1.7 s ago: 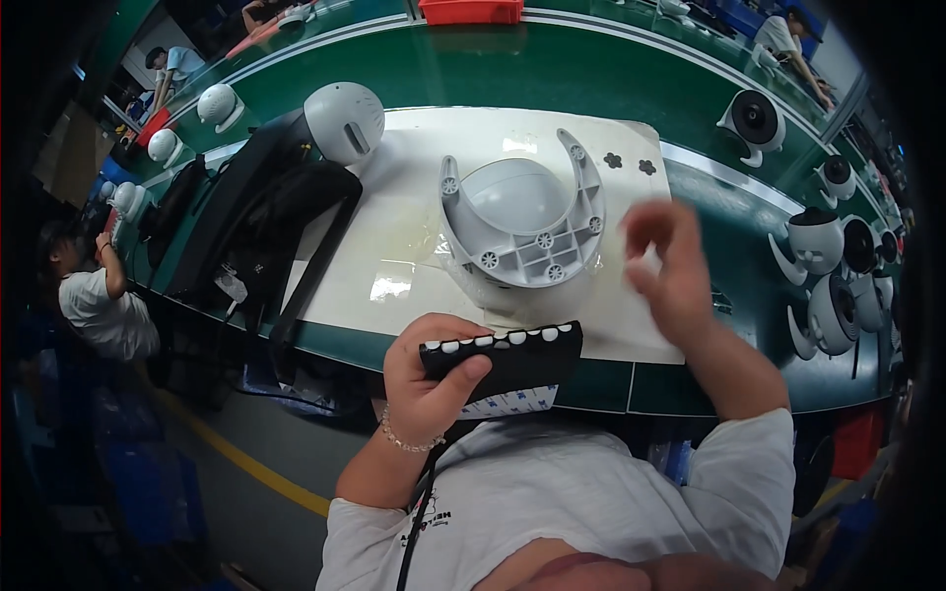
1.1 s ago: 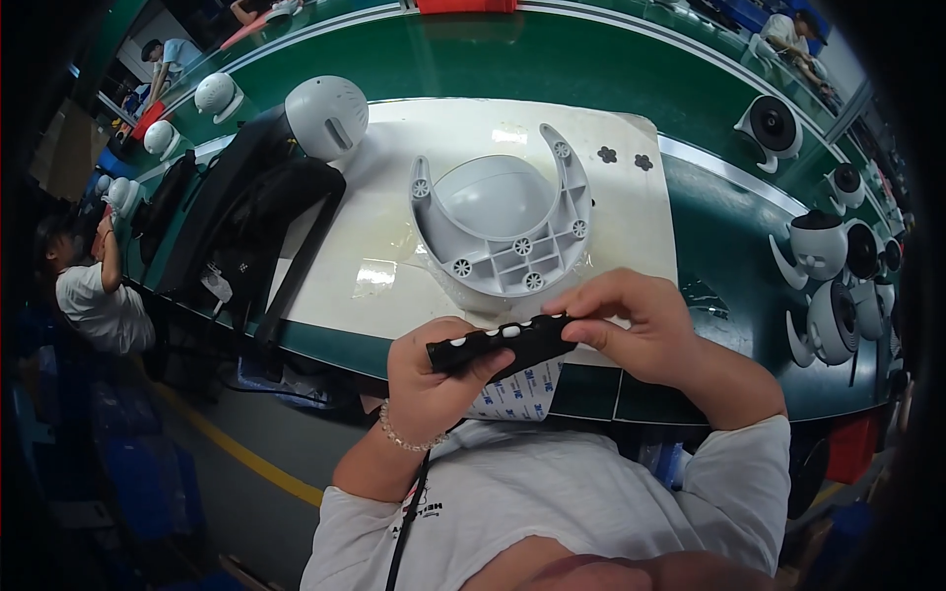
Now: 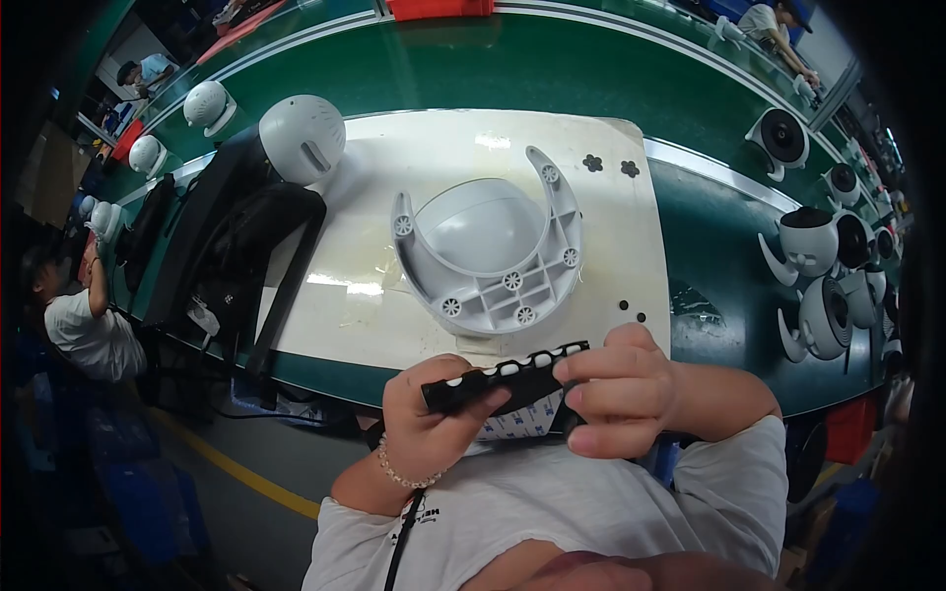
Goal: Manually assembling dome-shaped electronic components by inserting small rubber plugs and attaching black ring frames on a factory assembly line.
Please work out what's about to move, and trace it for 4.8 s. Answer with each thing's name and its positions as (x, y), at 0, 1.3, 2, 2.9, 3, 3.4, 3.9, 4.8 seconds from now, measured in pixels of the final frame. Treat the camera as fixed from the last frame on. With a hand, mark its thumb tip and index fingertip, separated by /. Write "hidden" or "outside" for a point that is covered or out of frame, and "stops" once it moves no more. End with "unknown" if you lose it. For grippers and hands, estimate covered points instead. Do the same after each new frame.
black adhesive pad sheet: (507, 380) (500, 378) (478, 381) (473, 376) (473, 375) (474, 377) (483, 374) (486, 368)
small black rubber pad: hidden (565, 179) (528, 158) (556, 176) stops
small black rubber pad: hidden (582, 88) hidden (609, 205) (610, 210) (613, 247) (524, 284) hidden
left hand: (504, 393)/(480, 390) (476, 376)/(479, 357) (480, 369)/(473, 351) (482, 359)/(471, 341) stops
right hand: (562, 414)/(560, 441) (586, 179)/(589, 86) (583, 214)/(520, 158) (592, 274)/(607, 211) (595, 274)/(607, 217) (602, 300)/(611, 259) (535, 297)/(546, 288) (540, 355)/(532, 282)

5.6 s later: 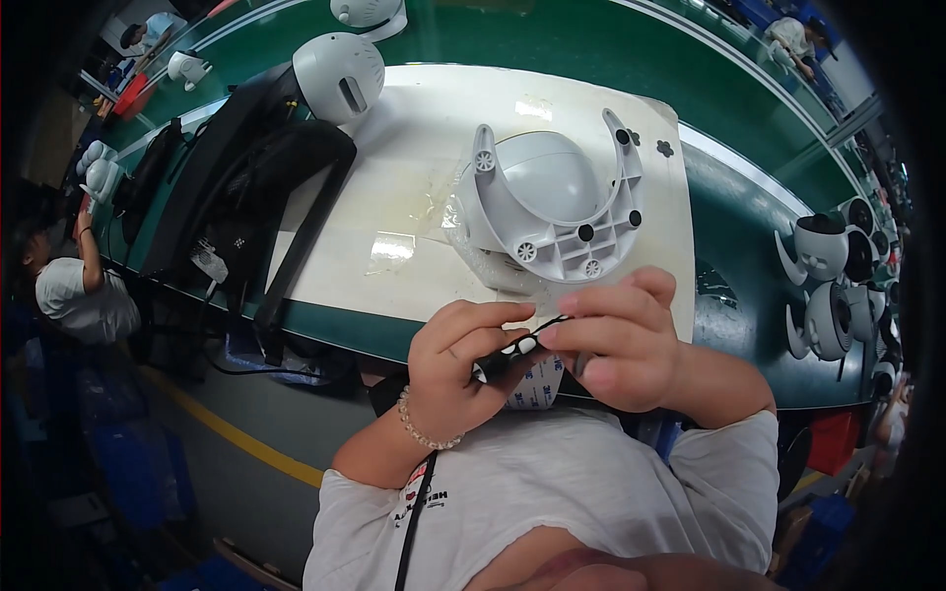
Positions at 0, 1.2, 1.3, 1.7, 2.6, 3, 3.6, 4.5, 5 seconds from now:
black adhesive pad sheet: (522, 352) (547, 335) (546, 329) (550, 323) (540, 319) (535, 316) (541, 319) (540, 323) (503, 317)
white dome device with crescent base: (547, 204) (547, 204) (547, 204) (549, 194) (545, 190) (513, 185) (498, 199) (543, 193) (724, 35)
small black rubber pad: hidden hidden (614, 231) (602, 211) (557, 246) (535, 264) (545, 262) (545, 262) hidden
small black rubber pad: hidden (700, 243) (673, 197) (666, 184) (666, 203) (556, 189) (511, 183) (517, 176) hidden
left hand: (529, 353)/(520, 333) (545, 343)/(527, 325) (541, 328)/(524, 317) (544, 317)/(530, 303) (541, 306)/(528, 290) (537, 310)/(526, 293) (538, 309)/(527, 295) (548, 311)/(533, 298) (498, 325)/(486, 300)
right hand: (570, 366)/(579, 379) (610, 321)/(663, 256) (614, 290)/(674, 201) (613, 280)/(665, 185) (608, 275)/(655, 192) (564, 261)/(554, 191) (525, 180)/(530, 169) (635, 141)/(645, 91) (697, 104)/(700, 101)

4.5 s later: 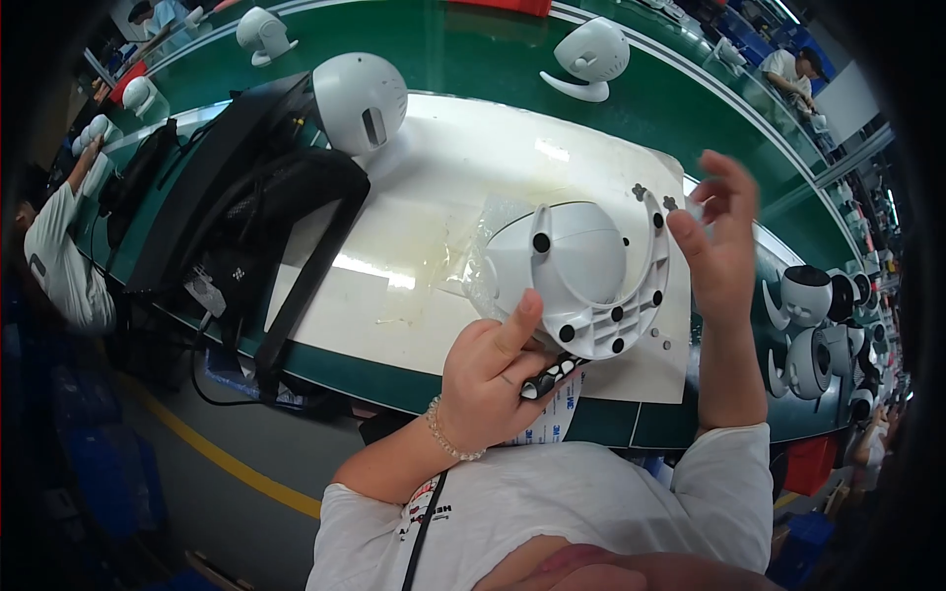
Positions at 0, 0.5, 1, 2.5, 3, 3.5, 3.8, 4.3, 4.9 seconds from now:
black adhesive pad sheet: (550, 383) (513, 375) (503, 381) (545, 409) (532, 421) (528, 398) (559, 385) (562, 379) (550, 383)
white dome device with crescent base: (573, 270) (755, 127) (817, 226) stops
white dome device with crescent base: (591, 56) (591, 56) (628, 72) (566, 271) stops
small black rubber pad: hidden hidden hidden hidden hidden (550, 425) (546, 427) (539, 431) (643, 144)
small black rubber pad: hidden hidden hidden hidden (560, 412) (555, 468) (592, 529) (561, 513) (672, 116)
left hand: (557, 371)/(546, 360) (509, 382)/(498, 357) (503, 396)/(494, 357) (544, 416)/(522, 407) (531, 418)/(539, 394) (535, 412)/(526, 403) (552, 403)/(530, 405) (548, 411)/(531, 401) (537, 386)/(531, 375)
right hand: (661, 222)/(672, 168) (699, 157)/(702, 153) (580, 116)/(588, 104) (599, 404)/(604, 404) (561, 424)/(563, 420) (542, 429)/(552, 487) (574, 490)/(597, 501) (554, 495)/(559, 511) (654, 210)/(678, 120)

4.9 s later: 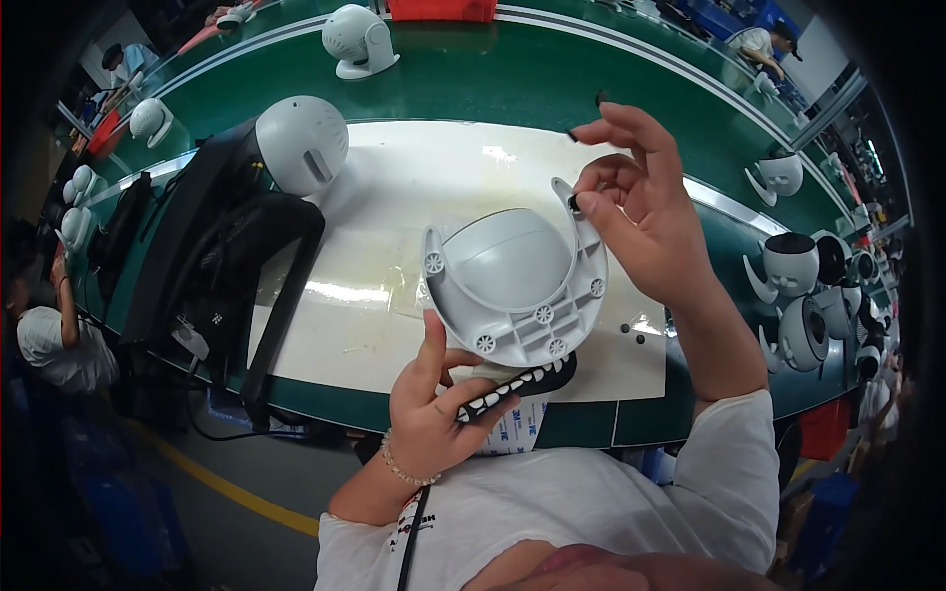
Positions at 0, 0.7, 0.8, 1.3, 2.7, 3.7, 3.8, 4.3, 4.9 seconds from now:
black adhesive pad sheet: (516, 390) (516, 392) (515, 391) (515, 392) (517, 388) (510, 419) (510, 413) (507, 431) (524, 399)
small black rubber pad: (572, 136) (605, 284) (599, 287) (601, 294) stops
small black rubber pad: (599, 100) (633, 191) (623, 194) (639, 204) (555, 325) stops
small black rubber pad: hidden hidden hidden hidden hidden hidden hidden (546, 412) (584, 316)
small black rubber pad: hidden hidden hidden hidden hidden hidden (599, 403) (580, 432) (632, 300)
left hand: (504, 394)/(494, 384) (504, 392)/(488, 381) (503, 391)/(487, 381) (499, 392)/(484, 382) (508, 386)/(486, 374) (507, 432)/(484, 424) (506, 432)/(485, 423) (513, 431)/(501, 418) (501, 400)/(511, 383)
right hand: (597, 202)/(605, 104) (619, 282)/(639, 192) (617, 290)/(624, 201) (621, 295)/(637, 215) (571, 331)/(573, 314) (577, 420)/(584, 413) (576, 416)/(585, 413) (556, 436)/(577, 442) (580, 362)/(630, 297)

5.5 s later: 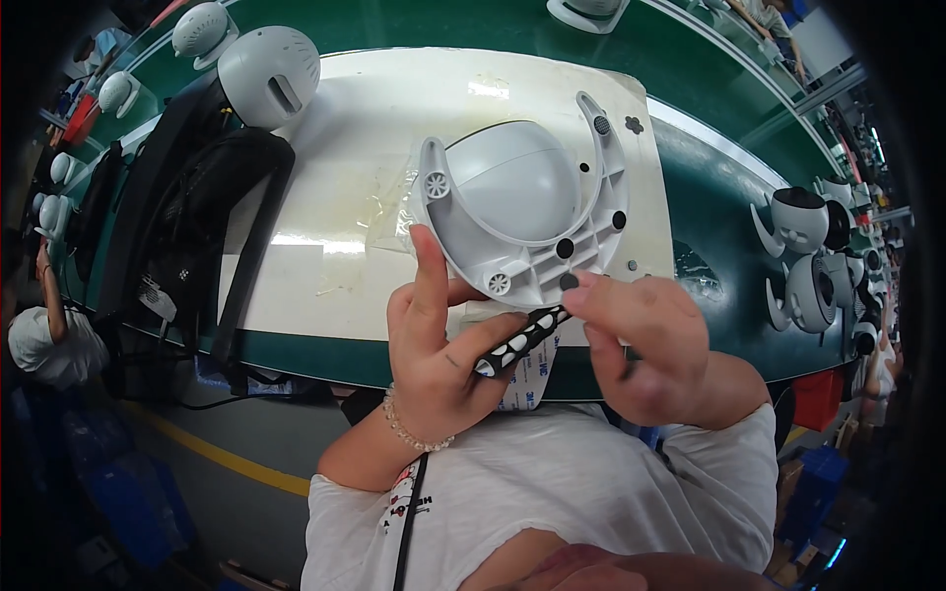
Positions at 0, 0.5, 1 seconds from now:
white dome device with crescent base: (520, 201) (501, 201) (492, 206)
small black rubber pad: (546, 269) (500, 292) (502, 288)
small black rubber pad: (630, 355) (534, 182) (574, 284)
right hand: (587, 342)/(595, 319) (533, 292)/(532, 167) (540, 311)/(517, 288)

